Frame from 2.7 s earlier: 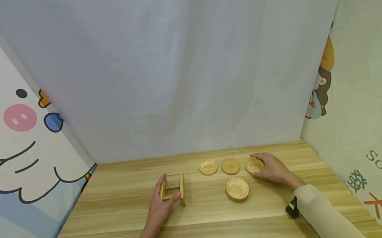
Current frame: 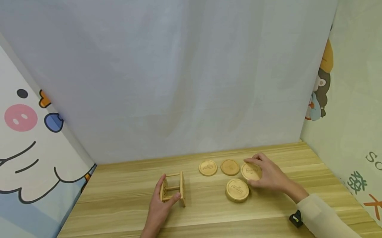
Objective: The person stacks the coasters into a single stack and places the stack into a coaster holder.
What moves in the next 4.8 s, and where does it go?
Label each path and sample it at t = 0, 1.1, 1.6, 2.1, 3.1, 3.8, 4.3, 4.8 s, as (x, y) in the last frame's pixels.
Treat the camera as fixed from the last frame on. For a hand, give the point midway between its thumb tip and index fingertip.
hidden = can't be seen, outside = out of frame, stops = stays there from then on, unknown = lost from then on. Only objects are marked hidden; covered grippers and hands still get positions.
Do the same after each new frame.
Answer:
light round wooden coaster: (252, 172) (246, 177) (243, 179) (241, 181) (238, 185) (238, 187) stops
right hand: (241, 168) (235, 174) (232, 175) (230, 177) (228, 181) stops

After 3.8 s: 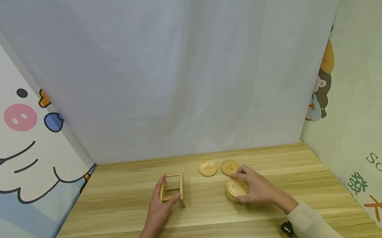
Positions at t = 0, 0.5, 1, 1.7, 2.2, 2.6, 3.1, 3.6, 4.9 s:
right hand: (227, 183) (227, 183) (227, 184) (227, 185) (226, 180) (227, 170) (226, 164) (227, 163) (227, 161)

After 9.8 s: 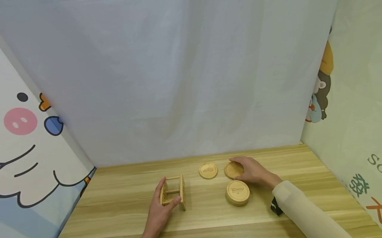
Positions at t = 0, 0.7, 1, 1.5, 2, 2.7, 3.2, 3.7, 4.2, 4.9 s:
darker round wooden coaster: (234, 171) (236, 167) (236, 166) (235, 168) (234, 171) (235, 177) (236, 181) (236, 184) (238, 187) (239, 188)
right hand: (226, 166) (228, 163) (229, 162) (228, 164) (227, 166) (227, 171) (227, 175) (229, 178) (229, 180) (229, 182)

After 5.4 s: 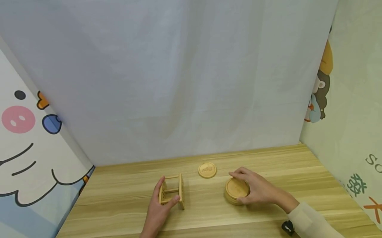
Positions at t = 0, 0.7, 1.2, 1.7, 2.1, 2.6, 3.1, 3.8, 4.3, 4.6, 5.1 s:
right hand: (228, 182) (227, 182) (226, 180) (225, 173) (222, 171) (216, 172) (210, 171) (206, 169) (204, 165) (204, 163) (203, 162)

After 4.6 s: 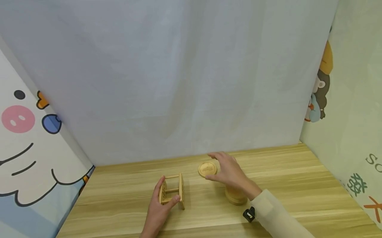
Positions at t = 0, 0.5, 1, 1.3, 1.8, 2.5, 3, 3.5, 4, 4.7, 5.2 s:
right hand: (204, 162) (203, 162) (202, 162) (201, 162) (201, 163) (200, 165) (201, 166) (200, 167) (202, 169) stops

